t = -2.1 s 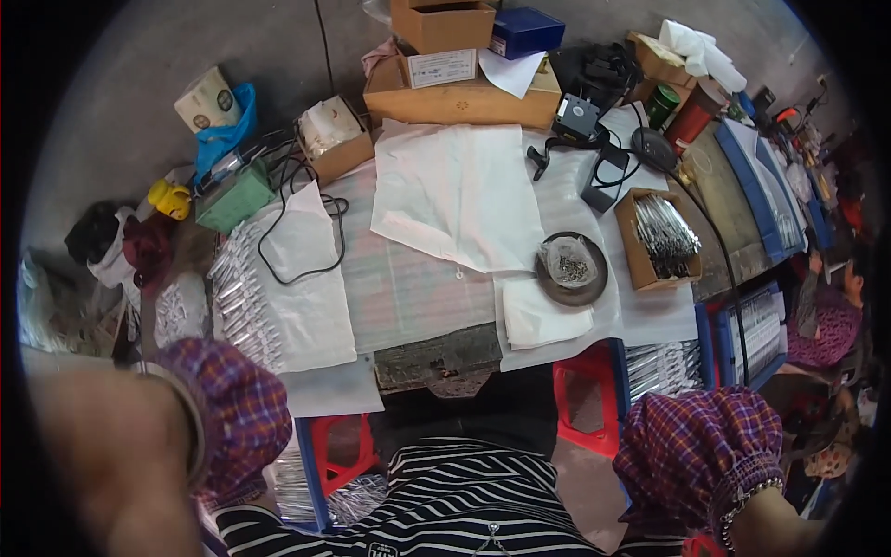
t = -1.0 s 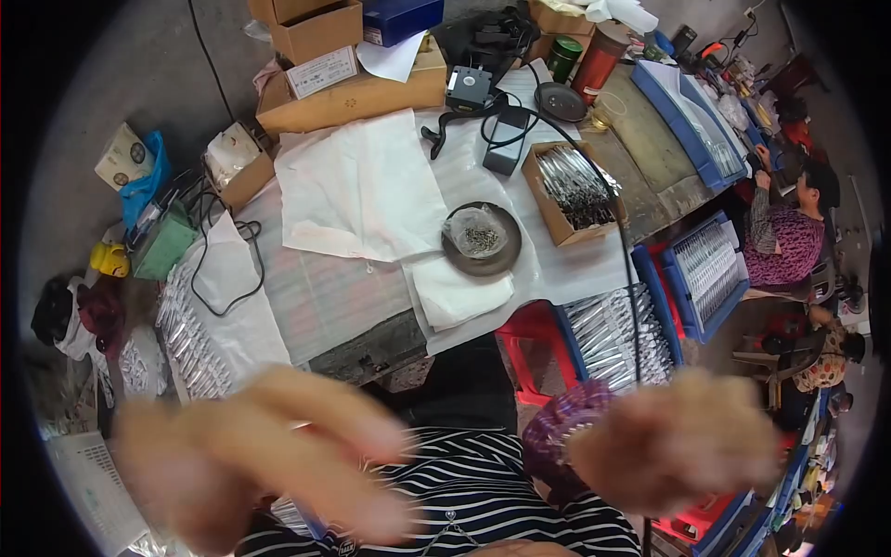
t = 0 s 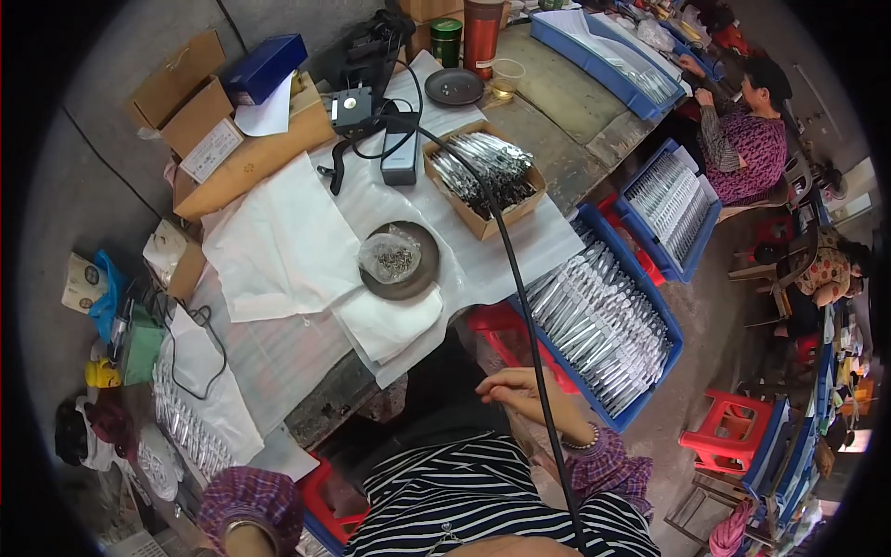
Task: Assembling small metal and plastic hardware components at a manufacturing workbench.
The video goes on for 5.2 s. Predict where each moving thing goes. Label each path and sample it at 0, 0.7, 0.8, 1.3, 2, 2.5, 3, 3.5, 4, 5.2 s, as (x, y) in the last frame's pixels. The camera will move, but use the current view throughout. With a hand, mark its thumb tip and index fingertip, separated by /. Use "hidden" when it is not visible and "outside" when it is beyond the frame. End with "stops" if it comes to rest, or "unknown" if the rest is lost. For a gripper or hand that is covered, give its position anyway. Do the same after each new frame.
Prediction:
slim shiny metal strip: hidden hidden hidden (507, 141) (517, 124) (499, 368) (413, 424) (418, 428) (415, 424) (407, 403)
right hand: (492, 393)/(482, 388) (514, 141)/(514, 142) (513, 141)/(513, 143) (499, 142)/(521, 139) (526, 134)/(525, 137) (505, 392)/(500, 379) (419, 423)/(410, 417) (421, 427)/(418, 426) (420, 426)/(420, 428) (421, 403)/(418, 397)

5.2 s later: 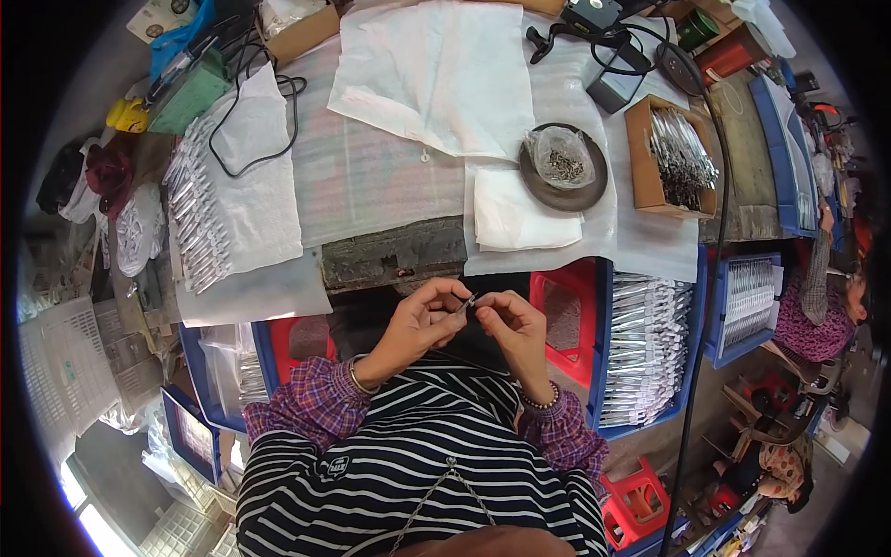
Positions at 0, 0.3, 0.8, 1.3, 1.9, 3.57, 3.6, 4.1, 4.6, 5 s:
slim shiny metal strip: (466, 304) (471, 306) (473, 320) (493, 339) (447, 309) (439, 321) (438, 320) (428, 318) (441, 307) (434, 306)
slim shiny metal strip: hidden hidden hidden hidden hidden (229, 379) (226, 379) (267, 336) (381, 323) (383, 321)
left hand: (461, 317)/(467, 295) (462, 321)/(471, 300) (463, 328)/(474, 311) (466, 363)/(486, 349) (328, 342)/(328, 333) (235, 373)/(233, 370) (232, 374)/(230, 371) (273, 338)/(280, 333) (387, 333)/(395, 327) (383, 322)/(398, 325)
right hand: (479, 312)/(478, 304) (474, 312)/(478, 305) (481, 309)/(475, 333) (478, 316)/(462, 326) (451, 310)/(445, 319) (440, 325)/(430, 325) (439, 325)/(429, 325) (429, 326)/(417, 323) (441, 316)/(429, 311) (437, 318)/(425, 312)

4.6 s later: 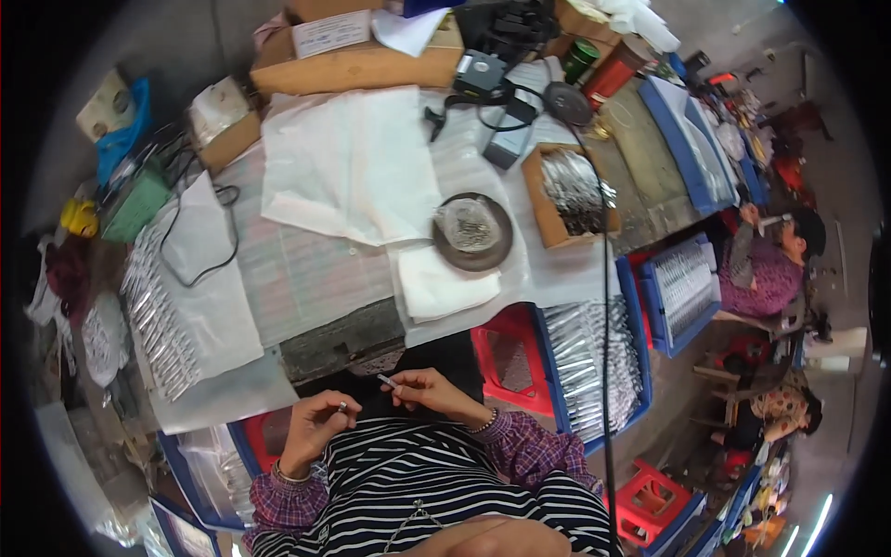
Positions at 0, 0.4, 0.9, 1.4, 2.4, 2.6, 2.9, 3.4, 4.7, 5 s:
slim shiny metal strip: (391, 383) (385, 384) (410, 361) (411, 383) (402, 389) (406, 396) (408, 401) (408, 399) (423, 390) (418, 388)
slim shiny metal strip: (341, 408) (342, 406) (357, 398) (398, 393) (397, 390) (403, 396) (405, 402) (405, 400) (423, 391) (418, 389)
left hand: (348, 416)/(354, 409) (342, 407)/(356, 407) (367, 411)/(370, 404) (387, 385)/(391, 377) (391, 386)/(395, 378) (390, 383)/(393, 378) (393, 389)/(396, 374) (393, 387)/(395, 373) (407, 393)/(406, 380) (360, 382)/(361, 363)
right hand: (394, 391)/(382, 389) (390, 393)/(378, 391) (413, 370)/(400, 365) (413, 393)/(399, 380) (406, 399)/(393, 385) (404, 399)/(390, 386) (405, 402)/(391, 398) (404, 401)/(392, 396) (415, 396)/(406, 377) (412, 395)/(405, 379)

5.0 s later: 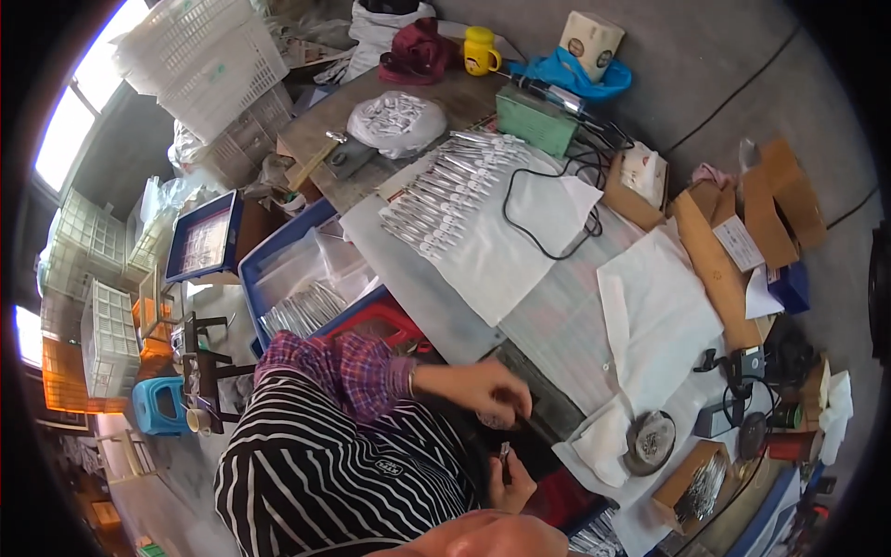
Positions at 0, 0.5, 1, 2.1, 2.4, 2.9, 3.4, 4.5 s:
slim shiny metal strip: (505, 462) (498, 452) (496, 451) (491, 452) (491, 453) (518, 428) (517, 438) (531, 446)
slim shiny metal strip: (504, 462) (498, 452) (496, 451) (490, 452) (491, 453) (518, 428) (517, 438) (529, 446)
small white plastic piece: hidden hidden hidden (372, 107) (382, 111) (492, 313) (501, 413) (500, 391)
left hand: (510, 422)/(525, 415) (360, 117)/(369, 106) (358, 124)/(371, 119) (384, 112)/(385, 107) (384, 114)/(382, 110) (482, 304)/(494, 301) (500, 411)/(508, 408) (489, 388)/(498, 383)
right hand: (497, 459)/(509, 449) (488, 453)/(498, 444) (488, 452)/(499, 444) (485, 454)/(495, 445) (484, 452)/(494, 443) (514, 427)/(507, 415) (526, 437)/(516, 416) (541, 442)/(536, 417)

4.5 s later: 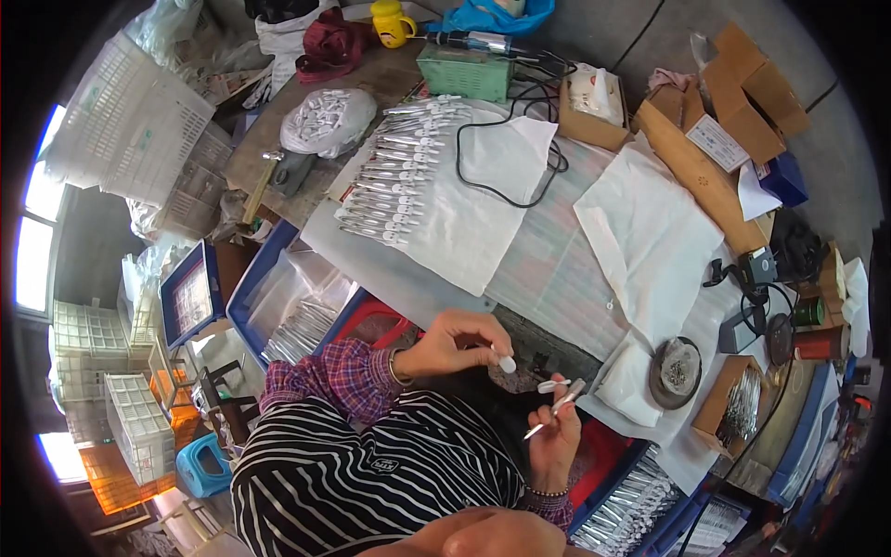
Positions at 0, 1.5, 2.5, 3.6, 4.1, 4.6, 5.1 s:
slim shiny metal strip: (555, 408) (527, 403) (545, 420) (544, 439) (538, 435) (538, 434) (537, 424)
slim shiny metal strip: (554, 408) (526, 402) (543, 420) (543, 440) (537, 435) (537, 434) (535, 424)
small white plastic piece: (507, 363) (523, 386) (554, 356) (739, 289) (736, 287) (728, 291) (563, 379)
black angled clamp mount: (716, 274) (716, 274) (716, 274) (751, 294) stops
left hand: (495, 363)/(502, 356) (513, 399)/(542, 380) (551, 366)/(560, 370) (748, 285)/(746, 284) (750, 285)/(745, 285) (728, 297)/(725, 298) (567, 373)/(568, 372)
right hand: (564, 403)/(554, 376) (521, 411)/(524, 387) (537, 421)/(545, 409) (536, 441)/(546, 428) (532, 439)/(541, 426) (532, 437)/(542, 425) (530, 432)/(541, 418)

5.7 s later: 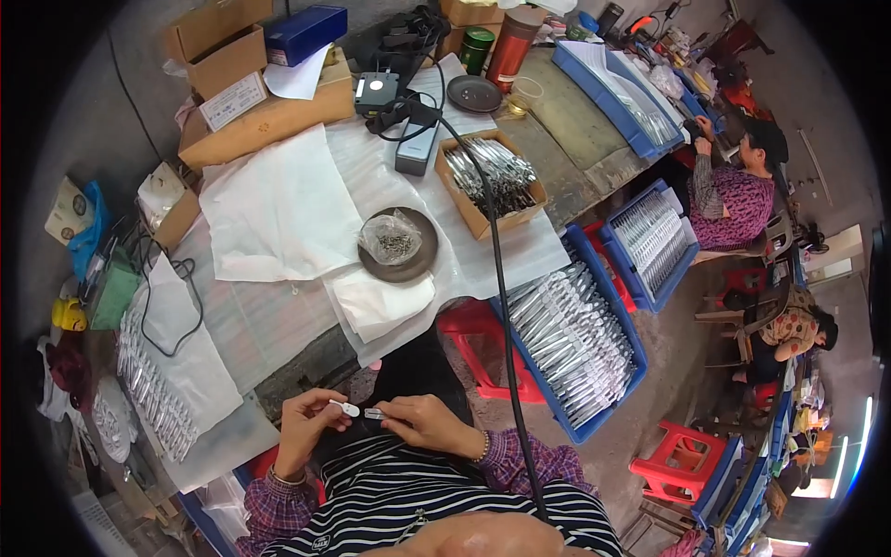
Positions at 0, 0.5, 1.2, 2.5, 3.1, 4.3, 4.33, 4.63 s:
slim shiny metal strip: (381, 415) (382, 412) (386, 410) (388, 403) (368, 397) (273, 321) (275, 319) (282, 301)
slim shiny metal strip: (380, 416) (381, 414) (385, 411) (388, 404) (369, 398) (273, 323) (274, 320) (281, 303)
small white plastic piece: (348, 408) (355, 408) (358, 403) (374, 404) (351, 399) (247, 331) (246, 328) (254, 313)
left hand: (337, 406)/(344, 398) (348, 407)/(353, 399) (348, 403)/(355, 396) (371, 415)/(374, 400) (354, 404)/(354, 388) (248, 342)/(244, 322) (248, 340)/(244, 318) (304, 229)/(312, 182)
right hand: (386, 425)/(379, 409) (388, 421)/(381, 408) (391, 419)/(385, 404) (397, 412)/(389, 402) (378, 402)/(364, 386) (491, 331)/(480, 315) (512, 314)/(504, 299) (568, 242)/(571, 221)

